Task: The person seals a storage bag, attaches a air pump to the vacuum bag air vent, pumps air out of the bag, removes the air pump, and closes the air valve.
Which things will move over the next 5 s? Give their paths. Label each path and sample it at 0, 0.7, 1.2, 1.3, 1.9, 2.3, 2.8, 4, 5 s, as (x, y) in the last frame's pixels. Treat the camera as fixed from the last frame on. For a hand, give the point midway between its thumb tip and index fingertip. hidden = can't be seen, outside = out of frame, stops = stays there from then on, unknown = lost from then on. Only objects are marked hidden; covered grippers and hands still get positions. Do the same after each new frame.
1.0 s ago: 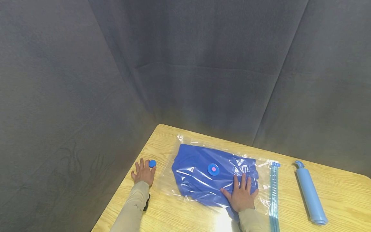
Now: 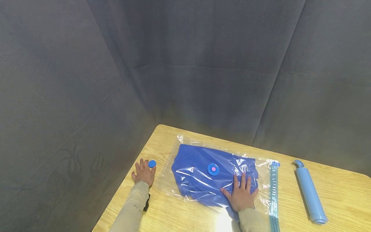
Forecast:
light blue hand air pump: (310, 192) (310, 192) (310, 192) (310, 192) (310, 192) (310, 192) (310, 192) (309, 192) (306, 178)
left hand: (154, 160) (194, 154) (222, 169) (223, 171) stops

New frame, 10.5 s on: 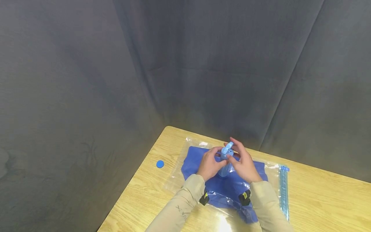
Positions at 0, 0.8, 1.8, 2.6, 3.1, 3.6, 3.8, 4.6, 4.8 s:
left hand: (225, 152) (226, 155) (227, 157) (225, 157) stops
right hand: (227, 145) (226, 148) (226, 152) (226, 151) (224, 152) stops

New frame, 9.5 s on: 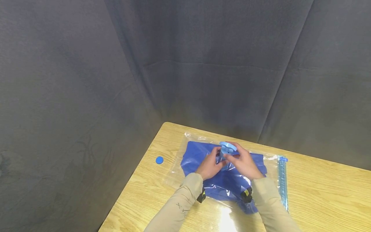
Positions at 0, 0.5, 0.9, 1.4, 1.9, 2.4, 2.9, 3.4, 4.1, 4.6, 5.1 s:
right hand: (223, 147) (223, 147) (223, 147) (224, 146) (224, 146) (224, 145) (226, 144) (226, 143) (230, 134) (234, 121) (234, 122)

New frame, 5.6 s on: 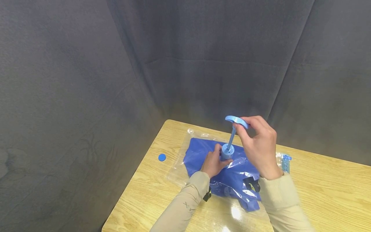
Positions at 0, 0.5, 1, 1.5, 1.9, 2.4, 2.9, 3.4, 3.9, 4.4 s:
right hand: (235, 122) (235, 122) (231, 130) (229, 142) (228, 144) (228, 144) (229, 143) (235, 129) (238, 123) (237, 123)

